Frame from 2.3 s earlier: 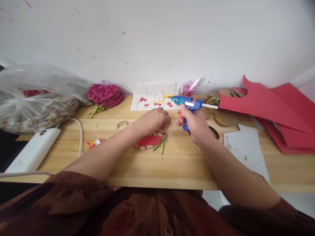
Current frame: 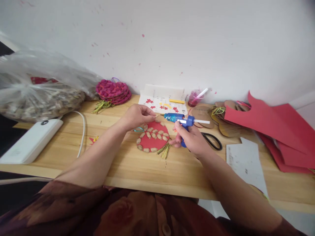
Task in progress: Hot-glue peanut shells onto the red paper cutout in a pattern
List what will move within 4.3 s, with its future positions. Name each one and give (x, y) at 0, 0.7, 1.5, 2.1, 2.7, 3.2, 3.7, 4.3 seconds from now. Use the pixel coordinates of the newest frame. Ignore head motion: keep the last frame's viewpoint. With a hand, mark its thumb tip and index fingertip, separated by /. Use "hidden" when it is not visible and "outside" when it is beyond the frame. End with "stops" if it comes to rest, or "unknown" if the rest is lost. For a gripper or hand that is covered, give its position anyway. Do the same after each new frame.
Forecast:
blue hot glue gun: (180, 119) (196, 113) (194, 117) (190, 121) (204, 118) (198, 122) stops
peanut shell: (157, 115) (159, 107) (169, 118) (165, 113) (161, 107) (158, 107) (159, 108) (159, 109)
left hand: (157, 119)/(154, 117) (160, 112)/(157, 111) (169, 122)/(166, 120) (164, 121)/(165, 123) (162, 109)/(160, 113) (160, 110)/(158, 113) stops
right hand: (174, 120)/(175, 129) (191, 115)/(185, 122) (190, 120)/(179, 124) (185, 125)/(176, 126) (194, 123)/(185, 124) (188, 126)/(185, 137) (188, 126)/(186, 137) (186, 128)/(187, 139)

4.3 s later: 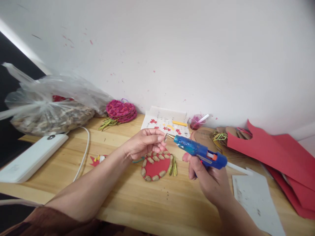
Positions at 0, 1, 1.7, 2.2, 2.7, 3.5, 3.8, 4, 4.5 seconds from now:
right hand: (191, 158)/(191, 169) (192, 157)/(189, 167) (191, 156)/(186, 160) (191, 157)/(187, 162) (193, 156)/(188, 164) (188, 160)/(186, 168) (189, 160)/(187, 169) (188, 159)/(186, 168) (189, 160)/(188, 171)

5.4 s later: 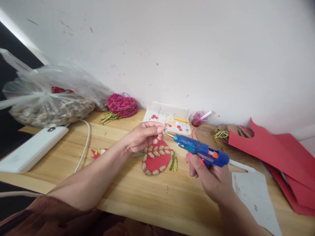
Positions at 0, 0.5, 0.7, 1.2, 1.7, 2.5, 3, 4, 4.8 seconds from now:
blue hot glue gun: (201, 149) (201, 150) (201, 150) (200, 150) (199, 137) (191, 143) stops
peanut shell: (165, 127) (165, 128) (165, 127) (165, 127) (169, 134) hidden hidden hidden (167, 142)
left hand: (166, 130)/(163, 132) (166, 130)/(164, 131) (165, 130)/(164, 131) (165, 130)/(163, 131) (168, 135)/(166, 134) (165, 143)/(164, 144) (165, 143)/(164, 145) (165, 144)/(165, 145) (163, 139)/(166, 141)
right hand: (191, 155)/(191, 166) (191, 155)/(191, 166) (191, 156)/(192, 168) (190, 156)/(192, 165) (198, 134)/(188, 143) (182, 141)/(181, 148) (181, 141)/(180, 148) (180, 141)/(179, 148) (180, 141)/(180, 151)

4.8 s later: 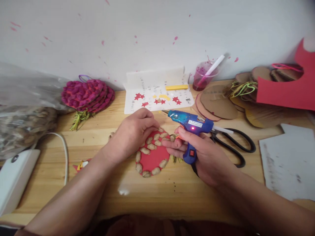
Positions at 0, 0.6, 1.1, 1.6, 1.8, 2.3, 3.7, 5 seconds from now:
left hand: (155, 126)/(159, 127) (152, 127)/(160, 129) (149, 128)/(159, 126) (145, 142)/(161, 129) (146, 141)/(162, 130) (147, 144)/(162, 131) (149, 142)/(159, 131) (150, 138)/(160, 131)
right hand: (177, 126)/(181, 140) (177, 127)/(179, 136) (177, 127)/(179, 136) (177, 127)/(179, 134) (177, 127)/(179, 134) (177, 127)/(177, 135) (174, 128)/(177, 135) (175, 128)/(178, 132)

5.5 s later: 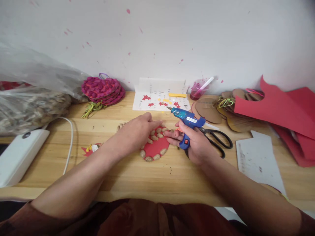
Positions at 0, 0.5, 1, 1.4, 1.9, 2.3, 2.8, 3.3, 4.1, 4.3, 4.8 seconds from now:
blue hot glue gun: (189, 120) (188, 119) (187, 119) (188, 119) (190, 114) (197, 111) (191, 114) (188, 117) (187, 117) (187, 117) (192, 115)
red paper cutout with peanut shells and tassel: (156, 142) (156, 142) (156, 142) (156, 142) (154, 141) (153, 143) (157, 142) (155, 134) (153, 134) (155, 135) (156, 139)
left hand: (150, 129)/(162, 124) (154, 133)/(163, 126) (154, 133)/(161, 126) (155, 132)/(161, 127) (153, 141)/(151, 115) (147, 128)/(166, 108) (150, 130)/(166, 112) (151, 166)/(156, 167) (143, 119)/(140, 127) (142, 117)/(143, 121) (144, 122)/(147, 123)
right hand: (178, 121)/(178, 126) (177, 120)/(178, 125) (177, 120)/(177, 126) (177, 120)/(177, 125) (179, 118)/(179, 121) (186, 112)/(186, 117) (181, 117)/(182, 120) (178, 121)/(179, 122) (177, 121)/(177, 126) (177, 120)/(178, 125) (181, 118)/(182, 121)

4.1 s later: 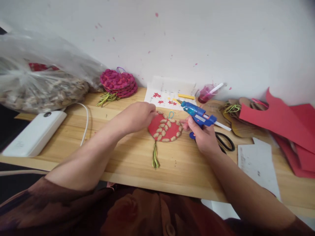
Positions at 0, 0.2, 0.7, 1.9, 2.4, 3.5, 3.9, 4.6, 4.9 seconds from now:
left hand: (156, 113)/(152, 120) (155, 111)/(154, 116) (156, 116)/(157, 117) (129, 105)/(137, 102) (126, 114)/(131, 114) (131, 111)/(134, 111) (133, 113)/(135, 113) (132, 107)/(127, 111) (129, 113)/(131, 113)

